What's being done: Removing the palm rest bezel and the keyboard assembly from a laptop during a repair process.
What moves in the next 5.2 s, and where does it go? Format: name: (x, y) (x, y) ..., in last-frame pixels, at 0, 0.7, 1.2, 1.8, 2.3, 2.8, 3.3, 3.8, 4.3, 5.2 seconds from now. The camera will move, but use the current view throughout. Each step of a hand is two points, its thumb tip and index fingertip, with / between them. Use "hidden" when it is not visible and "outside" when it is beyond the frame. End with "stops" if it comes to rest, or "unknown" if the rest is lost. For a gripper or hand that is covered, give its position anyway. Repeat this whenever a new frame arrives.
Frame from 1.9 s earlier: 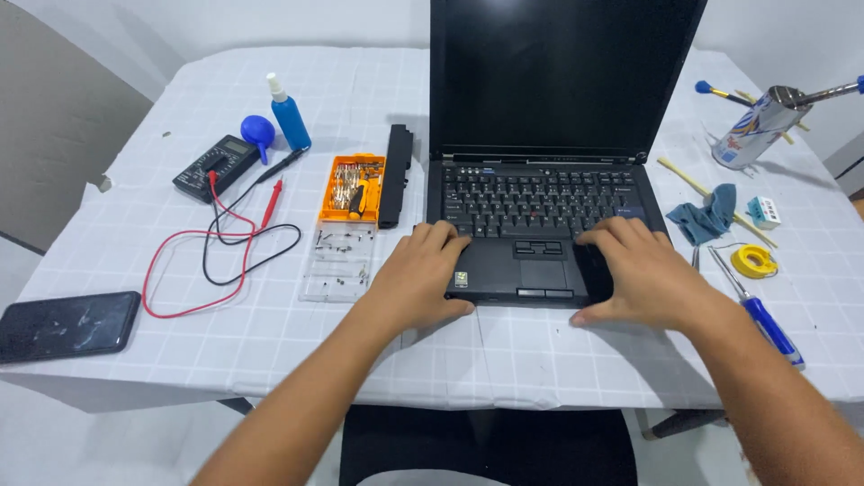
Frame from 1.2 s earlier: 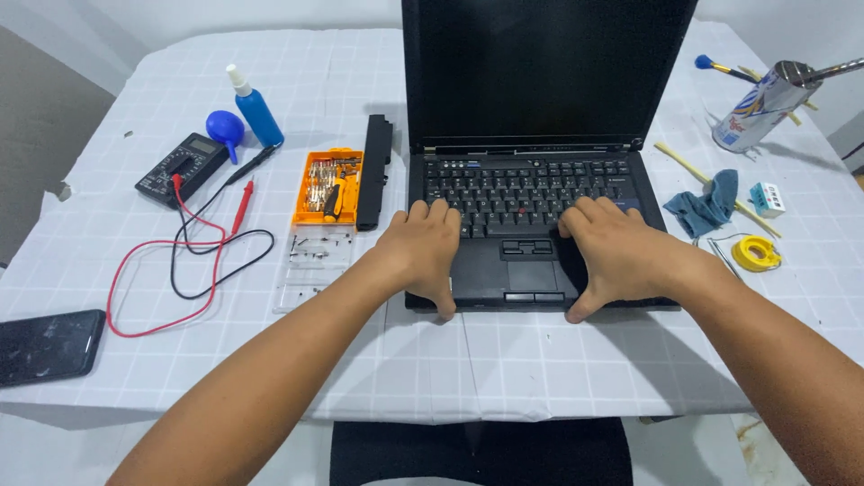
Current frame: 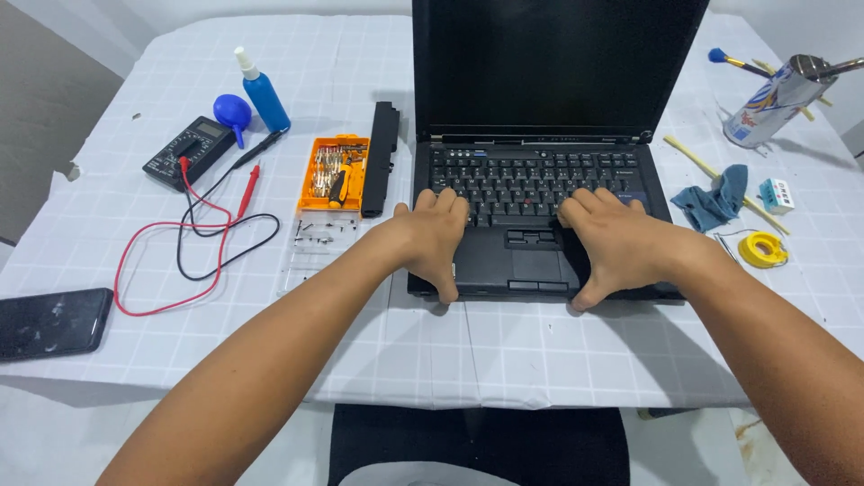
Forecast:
left hand: (446, 305)/(458, 230) (447, 306)/(470, 226) (458, 302)/(473, 226) (445, 202)/(424, 187) (442, 202)/(414, 171) (460, 292)/(403, 237) (477, 298)/(408, 232) (471, 301)/(420, 234) (460, 306)/(464, 227) (455, 302)/(468, 227)
right hand: (572, 314)/(567, 228) (572, 313)/(565, 224) (574, 309)/(563, 225) (657, 219)/(675, 188) (683, 214)/(692, 188) (659, 269)/(685, 245) (654, 222)/(685, 236) (560, 302)/(573, 218) (551, 310)/(555, 224) (557, 314)/(550, 228)

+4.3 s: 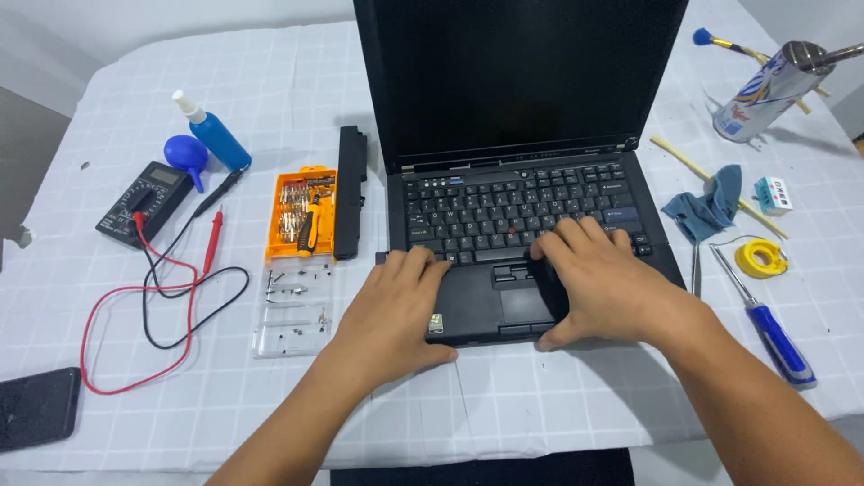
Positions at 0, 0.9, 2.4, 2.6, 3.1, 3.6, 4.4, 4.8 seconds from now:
black palm rest bezel: (520, 304) (519, 306) (510, 308) (585, 301) (466, 320) (460, 322) (482, 331) (478, 334)
left hand: (444, 359)/(442, 270) (439, 354)/(447, 267) (399, 306)/(385, 269) (420, 344)/(368, 274) (421, 359)/(348, 299) (424, 358)/(357, 307) (404, 361)/(370, 313) (402, 355)/(370, 315)
right hand: (542, 353)/(539, 254) (547, 359)/(534, 260) (537, 353)/(513, 273) (450, 327)/(423, 298) (383, 290)/(372, 298) (379, 310)/(372, 306) (405, 364)/(387, 337) (403, 362)/(381, 344)

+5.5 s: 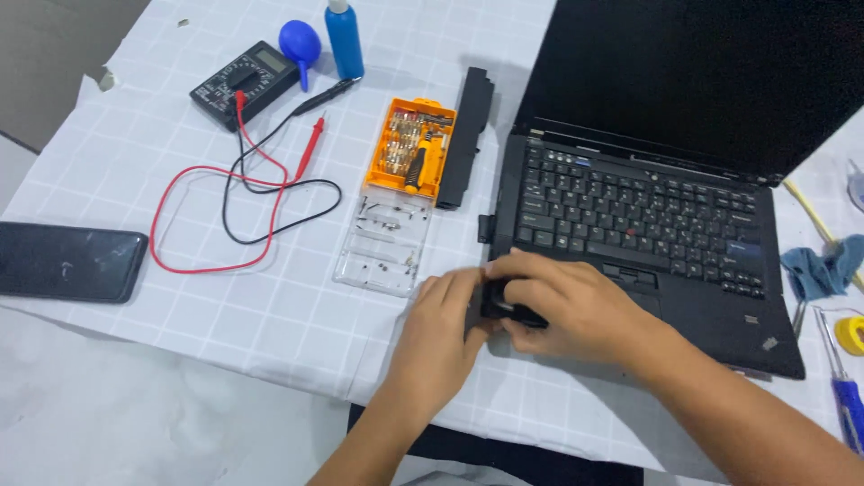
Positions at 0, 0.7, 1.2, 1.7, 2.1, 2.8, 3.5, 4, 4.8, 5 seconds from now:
black palm rest bezel: (651, 305) (641, 307) (651, 308) (645, 310) (639, 309) (626, 311) (617, 320) (658, 337) (637, 321) (639, 321)
left hand: (487, 324)/(488, 279) (506, 338)/(524, 234) (520, 332)/(505, 217) (505, 334)/(512, 229) (504, 333)/(503, 227) (499, 282)/(477, 251) (489, 289)/(472, 261) (736, 290)/(780, 300) (765, 298)/(770, 302) (766, 297)/(771, 302)
right hand: (504, 314)/(512, 294) (740, 386)/(809, 295) (772, 383)/(817, 296) (766, 385)/(804, 295) (767, 384)/(782, 299) (761, 333)/(784, 307) (752, 345)/(787, 336) (771, 362)/(784, 341) (767, 359)/(784, 346) (772, 361)/(787, 353)

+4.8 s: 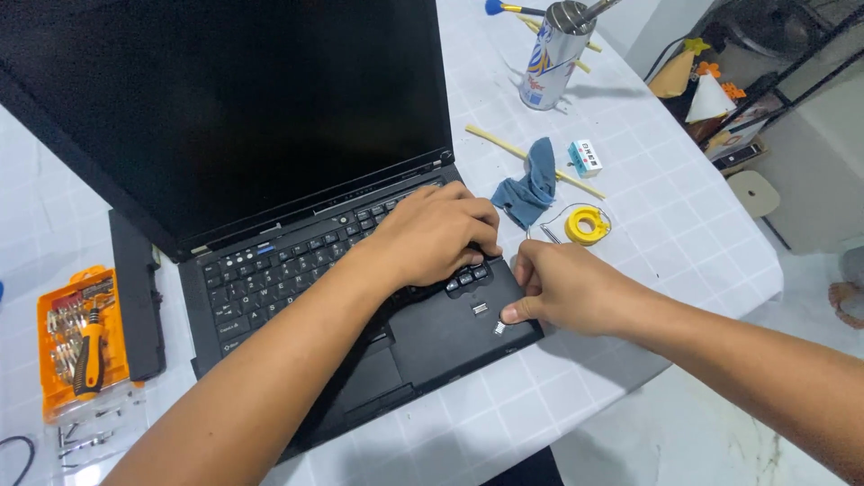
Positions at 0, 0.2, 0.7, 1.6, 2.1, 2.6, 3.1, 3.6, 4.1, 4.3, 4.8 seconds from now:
black palm rest bezel: (385, 362) (385, 362) (385, 368) (374, 371) (362, 365) (357, 351) (339, 309) stops
left hand: (479, 261)/(488, 259) (479, 260)/(488, 260) (475, 259)/(487, 260) (272, 476)/(236, 379) outside/(225, 386) (223, 480)/(220, 429) (225, 419)/(226, 382) (228, 407)/(232, 368) (404, 376)/(384, 362) (403, 376)/(386, 360) (404, 387)/(388, 368)
right hand: (506, 316)/(520, 289) (508, 317)/(524, 294) (516, 322)/(533, 311) (523, 369)/(499, 259) (524, 335)/(496, 222) (514, 304)/(491, 233) (486, 277)/(478, 244) (491, 293)/(489, 250) (431, 350)/(421, 331) (420, 346)/(426, 331) (407, 330)/(409, 325)

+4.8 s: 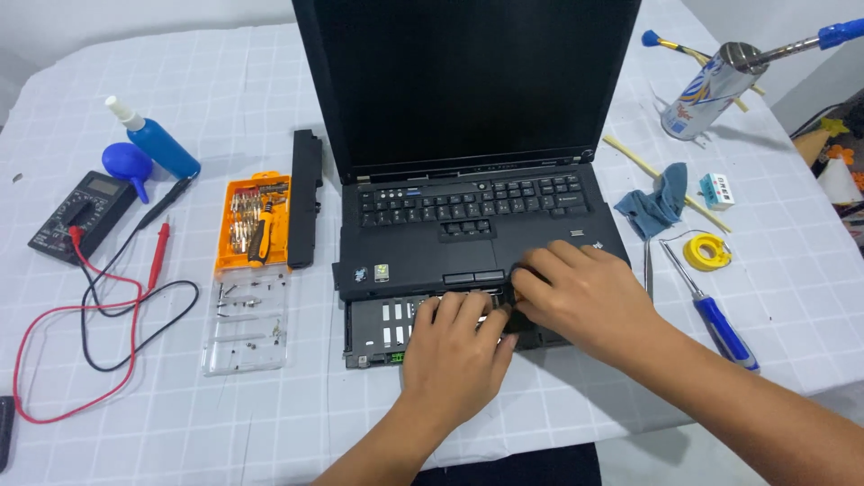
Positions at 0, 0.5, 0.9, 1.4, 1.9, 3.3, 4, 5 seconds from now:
black palm rest bezel: (473, 255) (474, 235) (476, 235) (480, 214) (391, 200) (260, 201) (213, 88) (267, 102)
orange bit set case with clear lid: (252, 259) (252, 259) (252, 259) (252, 259) (252, 259) (252, 259) (253, 254) (213, 268)
left hand: (512, 336)/(503, 315) (514, 336)/(505, 313) (515, 336)/(507, 309) (507, 325)/(493, 300) (390, 229)/(401, 216) (176, 193)/(205, 162) (238, 279)/(221, 211) (187, 305)/(173, 226)
right hand: (524, 290)/(530, 284) (533, 281)/(529, 263) (537, 285)/(516, 198) (547, 259)/(524, 199) (456, 275)/(446, 193) (278, 237)/(279, 213) (191, 95)/(221, 91) (279, 113)/(292, 91)

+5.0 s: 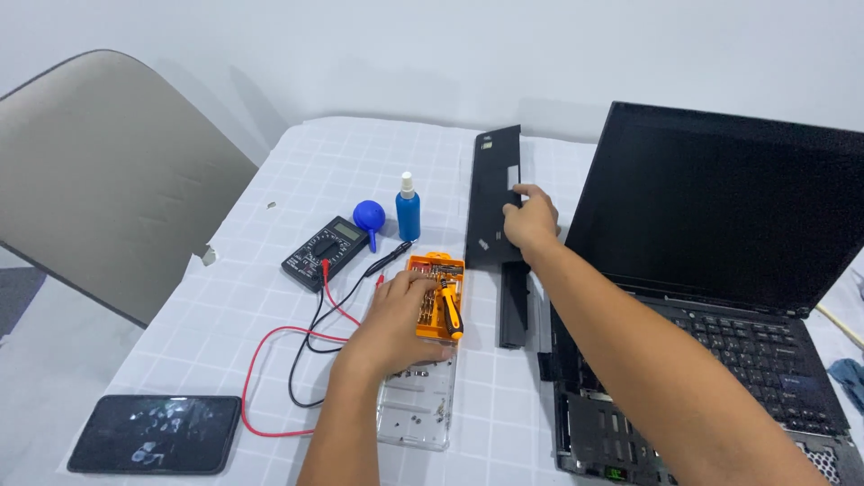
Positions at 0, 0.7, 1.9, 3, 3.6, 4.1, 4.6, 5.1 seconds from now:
black palm rest bezel: (493, 196) (476, 195) (529, 231) stops
orange bit set case with clear lid: (432, 328) (429, 342) (408, 346) stops
left hand: (444, 364)/(435, 288) (432, 382)/(435, 299) (792, 484)/(813, 445) outside/(842, 445) stops
right hand: (511, 209)/(520, 193) (472, 222)/(480, 191) outside outside outside outside outside outside

